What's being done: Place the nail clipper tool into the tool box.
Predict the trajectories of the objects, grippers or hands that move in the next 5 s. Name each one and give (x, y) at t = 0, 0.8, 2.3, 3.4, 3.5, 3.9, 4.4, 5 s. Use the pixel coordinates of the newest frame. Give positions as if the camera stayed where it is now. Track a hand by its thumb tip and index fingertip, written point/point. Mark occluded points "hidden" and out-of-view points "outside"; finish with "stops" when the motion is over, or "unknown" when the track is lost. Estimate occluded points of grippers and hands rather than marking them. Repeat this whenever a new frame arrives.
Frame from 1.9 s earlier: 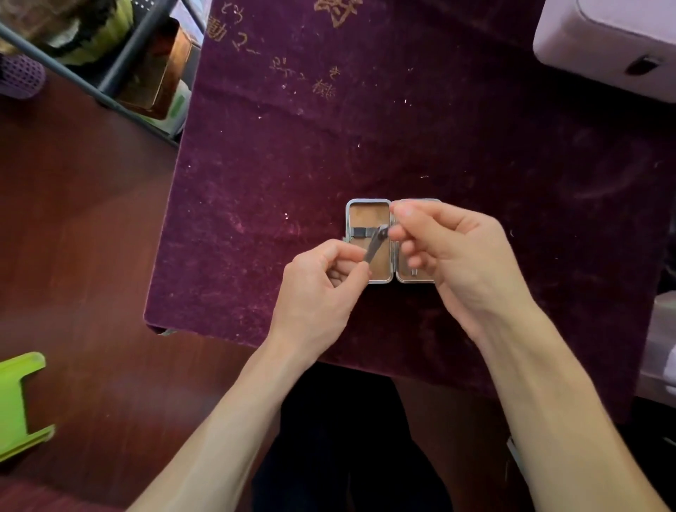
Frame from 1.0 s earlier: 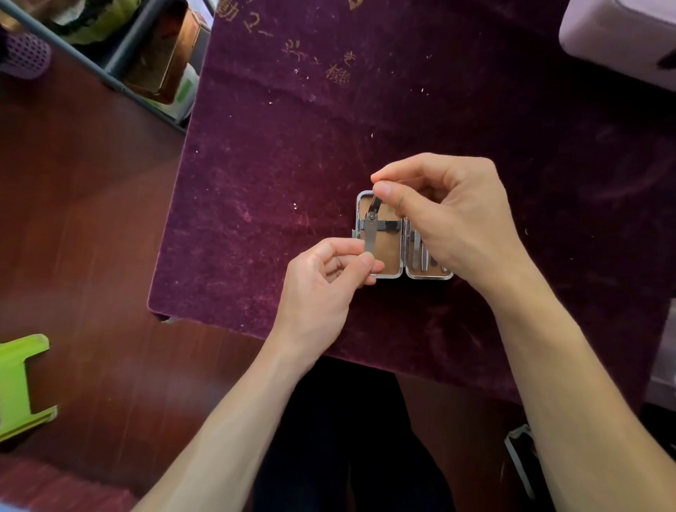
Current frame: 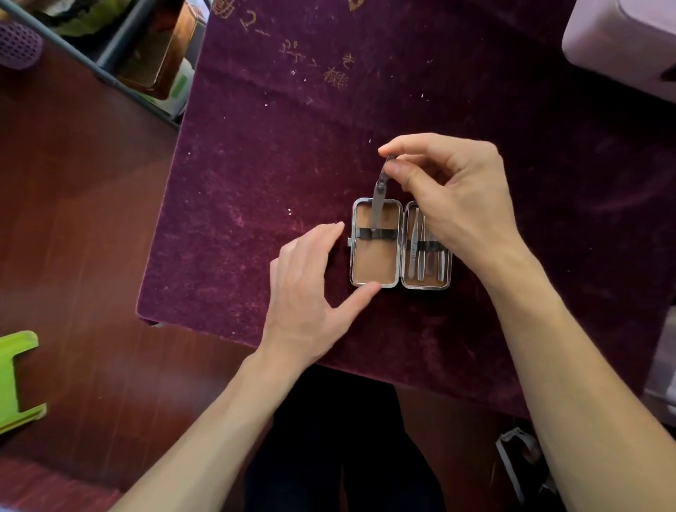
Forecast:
slant-tip silver nail clipper: (378, 203) (368, 213) (365, 234) stops
left hand: (374, 285)/(337, 229) (377, 278)/(339, 228) (376, 279)/(341, 229) (362, 277)/(341, 229) (362, 277)/(341, 229) (359, 277)/(342, 230) (373, 277)/(342, 229) (379, 280)/(342, 228)
right hand: (392, 165)/(384, 152) (376, 178)/(365, 173) (369, 229)/(366, 220) (364, 253)/(368, 250) (367, 252)/(367, 251) (370, 251)/(364, 261) (394, 251)/(391, 252) (485, 260)/(488, 251)

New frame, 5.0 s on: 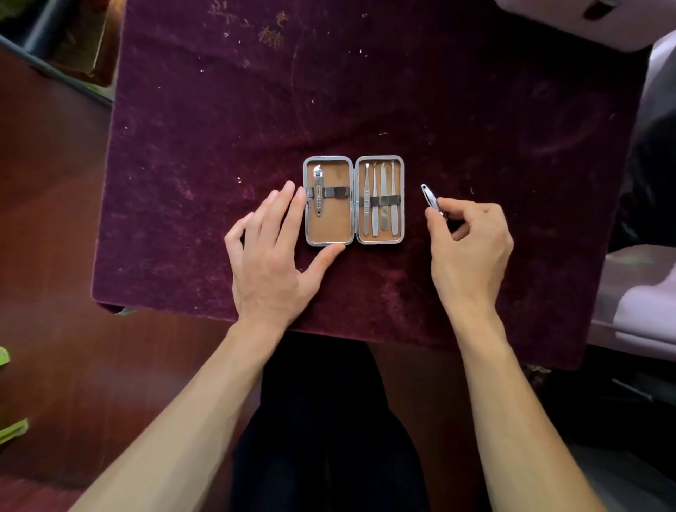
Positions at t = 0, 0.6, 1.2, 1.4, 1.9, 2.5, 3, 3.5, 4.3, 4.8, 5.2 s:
straight silver nail clipper: (433, 203) (351, 239) (319, 240) (318, 242) (322, 246) (330, 229) (347, 174) (344, 162) (341, 192) stops
left hand: (335, 239)/(293, 192) (337, 245)/(359, 237) (316, 258)/(324, 250) (313, 255)/(318, 250) (319, 259)/(326, 258) (326, 248)/(331, 238) (329, 214)/(314, 178) (347, 242)/(327, 189) (344, 240)/(333, 192) stops
right hand: (435, 210)/(438, 202) (345, 250)/(341, 226) (328, 242)/(324, 246) (334, 238)/(342, 230) (327, 204)/(320, 200) (333, 195)/(335, 196) (363, 128)/(358, 120) (354, 115)/(350, 109) (346, 149)/(340, 145) (347, 157)/(342, 152) (348, 182)/(351, 184)

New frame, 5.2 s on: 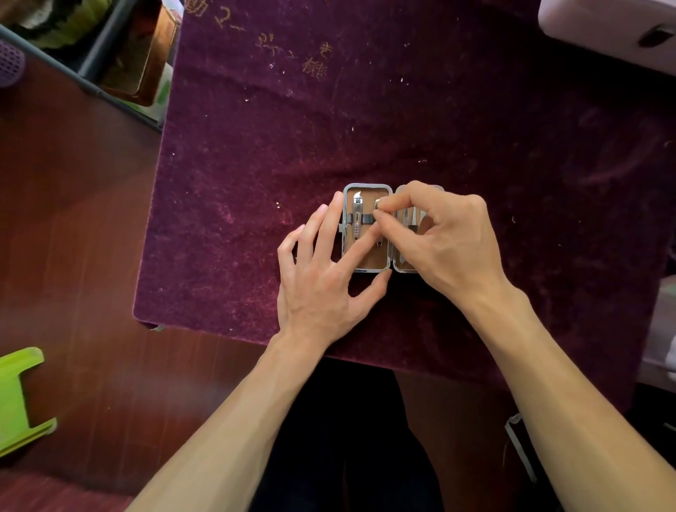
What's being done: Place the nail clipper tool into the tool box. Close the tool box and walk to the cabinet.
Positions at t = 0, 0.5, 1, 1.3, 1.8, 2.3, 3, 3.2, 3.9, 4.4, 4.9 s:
slant-tip silver nail clipper: (358, 215) (358, 215) (358, 215) (358, 215) (358, 215) (358, 215) (362, 216) (372, 217) hidden hidden hidden
brown manicure tool case: (393, 228) (393, 228) (393, 228) (393, 228) (393, 228) (393, 228) (397, 228) (402, 229) (406, 230) stops
left hand: (381, 268)/(372, 221) (378, 267)/(361, 221) (369, 265)/(361, 227) (369, 263)/(362, 228) (371, 266)/(362, 227) (353, 242)/(325, 201) (335, 222)/(350, 204) (346, 224)/(363, 208) (386, 237)/(388, 174) (389, 231)/(392, 198) (387, 231)/(390, 202)
right hand: (388, 211)/(390, 213) (383, 240)/(388, 234) (374, 275)/(372, 250) (368, 278)/(371, 244) (363, 279)/(370, 242) (444, 249)/(456, 227) (456, 249)/(452, 228) (448, 250)/(450, 229) (425, 254)/(424, 222) (426, 238)/(425, 207) (427, 236)/(425, 210)

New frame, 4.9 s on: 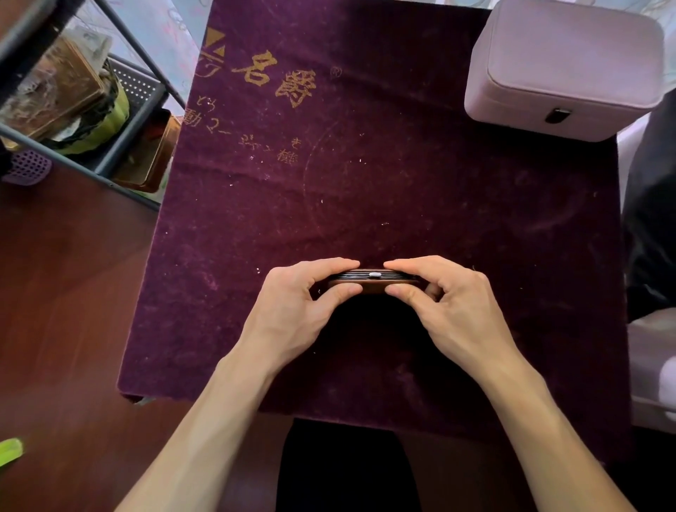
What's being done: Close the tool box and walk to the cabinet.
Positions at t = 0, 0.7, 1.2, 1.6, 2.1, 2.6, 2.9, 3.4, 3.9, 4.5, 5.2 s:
brown manicure tool case: (374, 281) (411, 460) outside outside hidden outside outside hidden outside outside outside
left hand: (354, 287)/(355, 261) outside/(400, 437) outside outside outside outside outside outside outside outside outside
right hand: (393, 289)/(387, 265) (413, 507)/(417, 444) unknown

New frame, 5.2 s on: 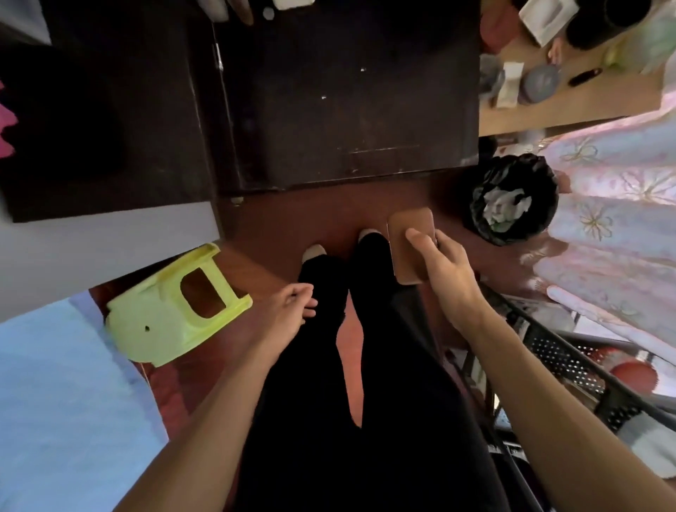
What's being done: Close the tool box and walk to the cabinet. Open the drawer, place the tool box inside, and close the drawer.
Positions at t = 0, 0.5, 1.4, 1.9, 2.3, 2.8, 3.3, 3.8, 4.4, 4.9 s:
brown manicure tool case: (413, 246) (376, 222) (383, 217) (380, 217) (381, 222) (392, 240) (365, 219) (353, 215) stops
dark wooden drawer: (352, 180) (352, 180) (352, 180) (352, 180) (347, 182) (349, 204) (352, 222) stops
left hand: (307, 289)/(315, 291) (328, 225)/(334, 224) (347, 187)/(349, 187) (329, 187)/(346, 182) (319, 189)/(345, 184) (319, 214)/(347, 209) (323, 232)/(346, 221) (323, 233)/(345, 222) (318, 232)/(329, 227) (298, 231)/(316, 227)
right hand: (412, 233)/(403, 248) (378, 211)/(374, 224) (390, 205)/(384, 209) (386, 206)/(381, 208) (386, 213)/(381, 214) (399, 229)/(394, 225) (367, 205)/(368, 209) (347, 204)/(349, 208) (368, 209)/(373, 209) (394, 230)/(409, 227)

